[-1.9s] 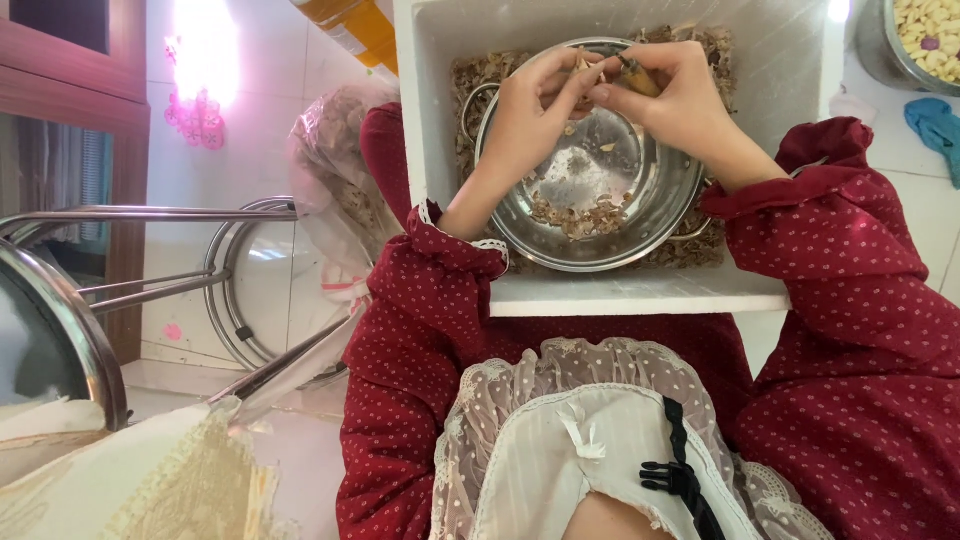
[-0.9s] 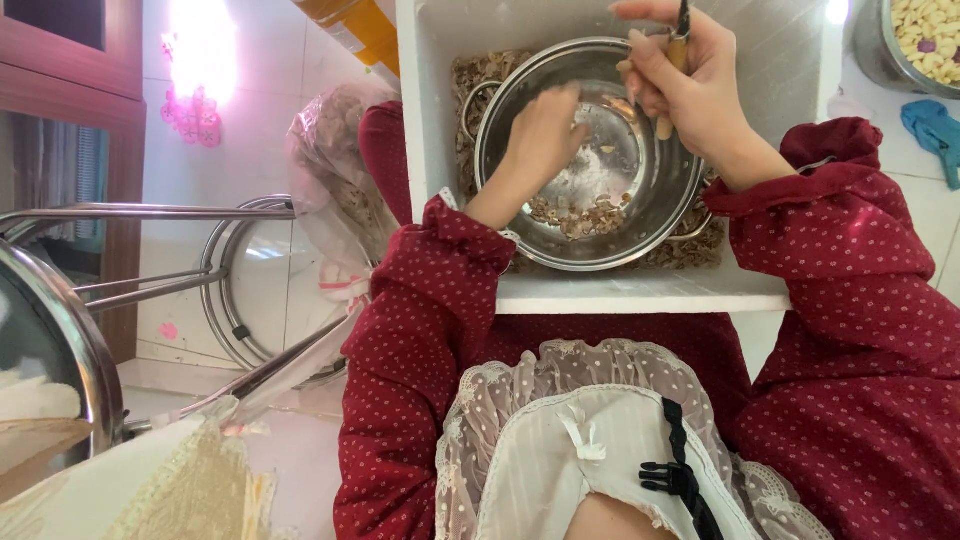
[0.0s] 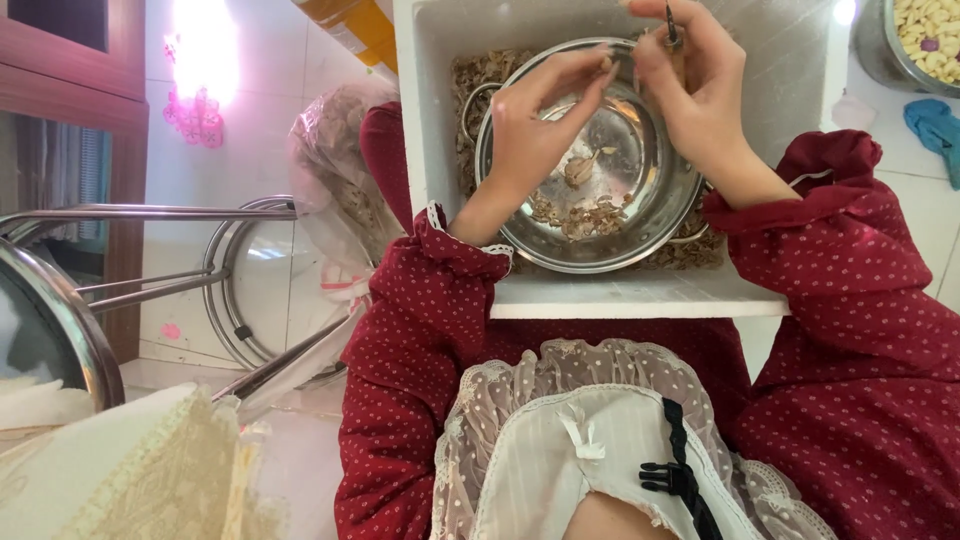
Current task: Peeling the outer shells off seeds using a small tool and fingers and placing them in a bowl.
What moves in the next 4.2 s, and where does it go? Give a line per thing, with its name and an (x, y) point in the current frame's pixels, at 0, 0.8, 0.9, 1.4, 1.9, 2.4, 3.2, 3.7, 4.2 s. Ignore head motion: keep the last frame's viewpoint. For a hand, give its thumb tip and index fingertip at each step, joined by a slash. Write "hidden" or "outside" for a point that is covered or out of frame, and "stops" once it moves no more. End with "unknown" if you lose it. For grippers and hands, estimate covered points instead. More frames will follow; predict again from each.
small wooden-handled knife: (675, 45) hidden hidden hidden hidden hidden (598, 85) hidden hidden
garlic clove: (607, 63) (585, 55) stops
left hand: (608, 85)/(612, 56) (587, 68)/(585, 48) (587, 69)/(584, 50) (584, 62)/(587, 37) (583, 64)/(587, 37) (585, 64)/(584, 41) (583, 68)/(580, 42) (589, 69)/(583, 45) (591, 69)/(588, 45)
right hand: (645, 37)/(632, 12) (610, 84)/(589, 42) (608, 81)/(588, 41) (603, 87)/(595, 31) (602, 86)/(590, 35) (597, 83)/(591, 38) (595, 85)/(590, 45) (600, 85)/(592, 44) (609, 82)/(598, 44)

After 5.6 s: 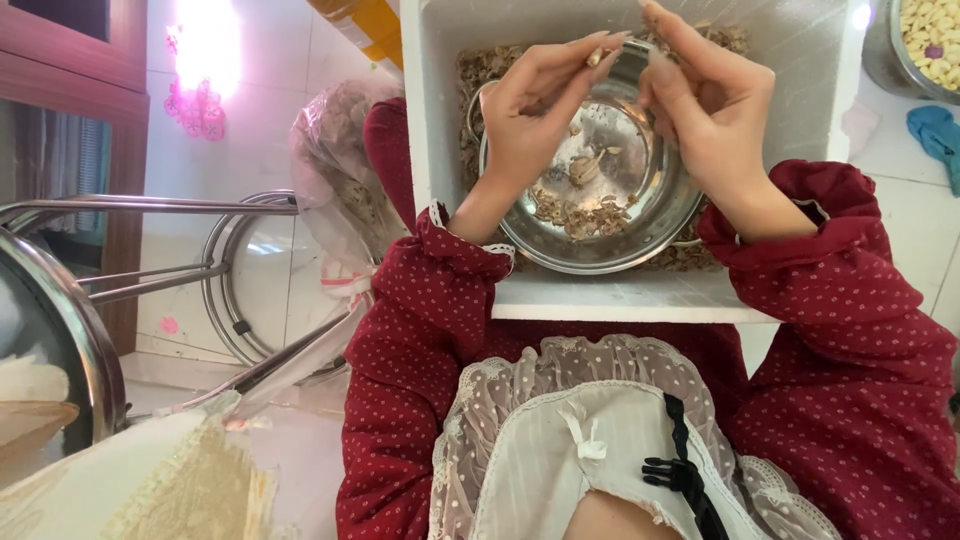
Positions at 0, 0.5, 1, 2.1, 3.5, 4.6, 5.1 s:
small wooden-handled knife: (660, 60) (657, 60) (652, 69) (624, 76) (621, 79) (621, 79) (618, 67)
left hand: (600, 75)/(604, 43) (602, 71)/(606, 32) (599, 72)/(601, 40) (594, 70)/(604, 48) (591, 70)/(601, 52) (592, 69)/(602, 50) (589, 55)/(594, 35)
right hand: (654, 59)/(651, 7) (638, 67)/(637, 28) (638, 78)/(638, 27) (629, 84)/(615, 52) (622, 89)/(606, 58) (622, 88)/(610, 54) (623, 76)/(615, 40)

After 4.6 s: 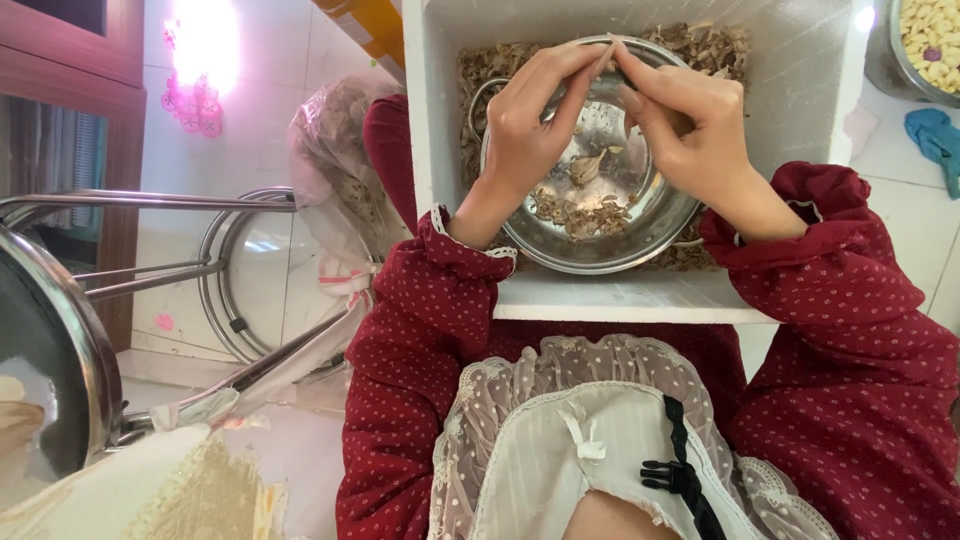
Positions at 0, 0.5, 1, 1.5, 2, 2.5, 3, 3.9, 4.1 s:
small wooden-handled knife: (626, 79) (623, 68) (617, 78) (620, 80) (630, 70) (667, 57) (632, 86) (627, 80) (627, 78)
left hand: (597, 70)/(607, 51) (595, 55)/(599, 36) (593, 62)/(612, 62) (606, 63)/(617, 67) (606, 63)/(621, 82) (603, 61)/(624, 77) (615, 75)/(609, 97) (602, 69)/(603, 100) (600, 64)/(605, 90)
right hand: (626, 88)/(614, 54) (628, 76)/(621, 41) (620, 85)/(607, 51) (620, 88)/(606, 57) (629, 78)/(615, 42) (661, 58)/(655, 13) (624, 88)/(611, 50) stops

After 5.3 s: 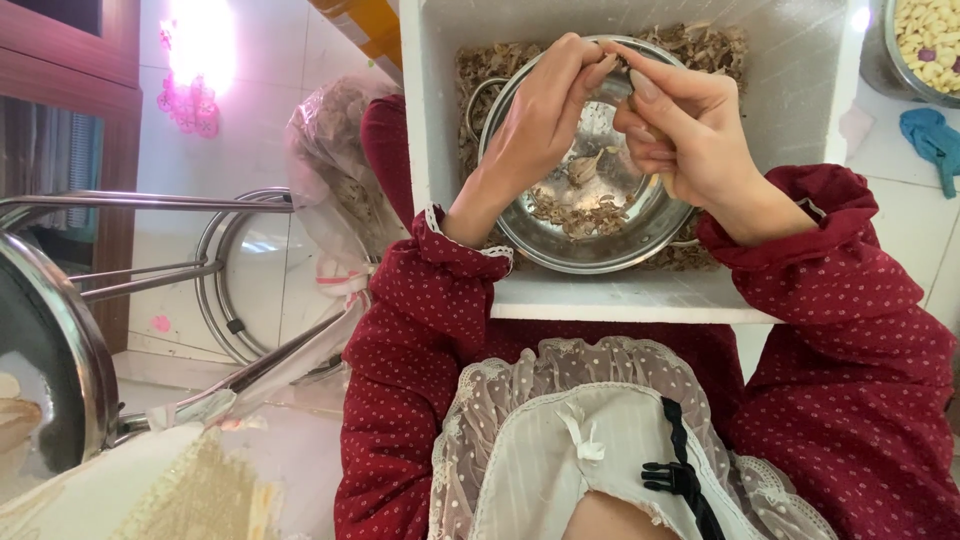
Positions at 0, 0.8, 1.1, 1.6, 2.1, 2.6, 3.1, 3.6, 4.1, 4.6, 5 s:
small wooden-handled knife: (636, 99) (631, 83) (644, 53) (609, 90) (612, 87) (607, 87) (607, 87) (613, 90) (615, 80) (630, 83) (610, 81)
garlic clove: (618, 63) (615, 64) (597, 54) (591, 66) (596, 69) (594, 67) (594, 66) (590, 66) (594, 57) stops
left hand: (600, 70)/(610, 78) (604, 66)/(626, 74) (587, 57)/(623, 68) (582, 54)/(618, 64) (586, 73)/(602, 64) (585, 76)/(599, 68) (586, 76)/(596, 69) (610, 80)/(606, 77) (598, 74)/(613, 57) (581, 55)/(615, 46) (591, 57)/(633, 58)
right hand: (638, 87)/(610, 44) (639, 93)/(623, 49) (652, 73)/(637, 23) (609, 94)/(600, 52) (612, 89)/(596, 56) (607, 96)/(595, 55) (608, 97)/(594, 59) (607, 98)/(598, 52) (619, 88)/(608, 45) (614, 89)/(626, 31) (609, 94)/(605, 48)

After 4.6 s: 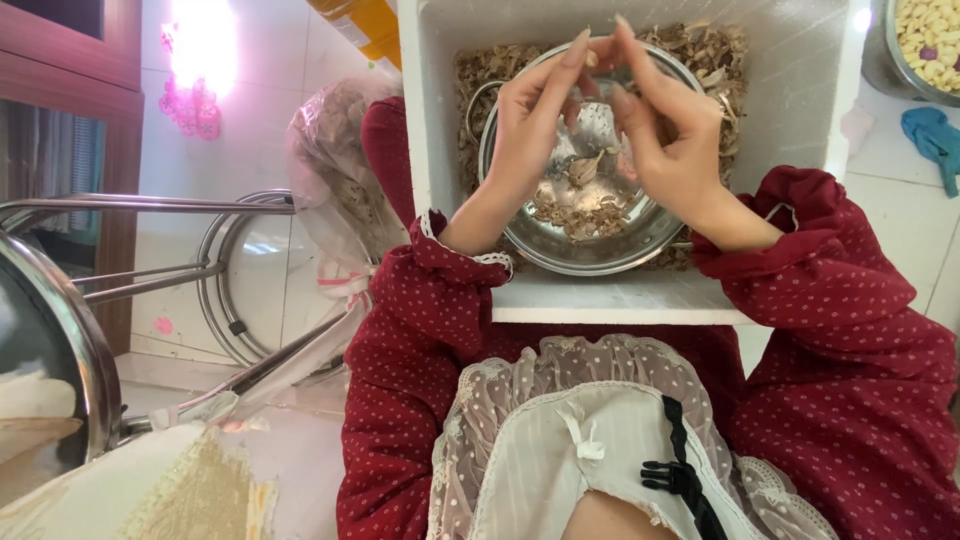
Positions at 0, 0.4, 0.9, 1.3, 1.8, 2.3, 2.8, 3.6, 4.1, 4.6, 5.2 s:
small wooden-handled knife: (630, 84) (610, 82) (606, 87) (608, 87) (609, 91) (606, 95) (604, 97) (604, 97) (609, 95) (607, 99) (615, 92)
garlic clove: (591, 58) (597, 63) (592, 67) (592, 69) (590, 69) (589, 70) (586, 71) (586, 72) (589, 73) stops
left hand: (581, 56)/(614, 47) (591, 59)/(633, 59) (586, 61)/(624, 57) (586, 59)/(623, 56) (584, 59)/(630, 61) (583, 60)/(622, 66) (581, 64)/(620, 66) (582, 66)/(618, 66) (578, 69)/(609, 65) (582, 68)/(617, 65) (585, 60)/(626, 81)
right hand: (615, 91)/(626, 33) (609, 95)/(605, 50) (610, 98)/(598, 60) stops

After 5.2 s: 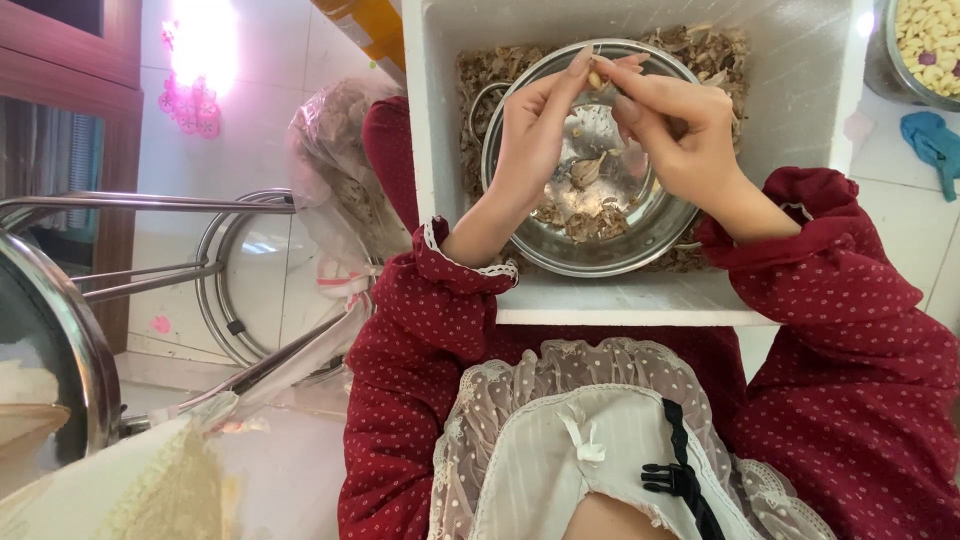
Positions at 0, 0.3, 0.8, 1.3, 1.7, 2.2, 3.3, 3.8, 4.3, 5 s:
small wooden-handled knife: (618, 93) (649, 70) (636, 89) (617, 86) (612, 90) (614, 82) (611, 85) (614, 86) (653, 44) (643, 57)
left hand: (588, 60)/(629, 82) (586, 59)/(621, 62) (583, 59)/(597, 21) (590, 66)/(591, 16) (591, 69)/(586, 15) (594, 69)/(589, 19) (595, 72)/(594, 19) (588, 68)/(581, 10) (609, 71)/(604, 58) (601, 69)/(592, 39)
right hand: (621, 99)/(602, 68) (646, 78)/(633, 35) (628, 91)/(625, 47) (611, 94)/(607, 48) (609, 104)/(605, 48) (615, 90)/(603, 52) (612, 95)/(599, 60) (612, 99)/(602, 40) (652, 51)/(644, 9) (640, 64)/(634, 17)

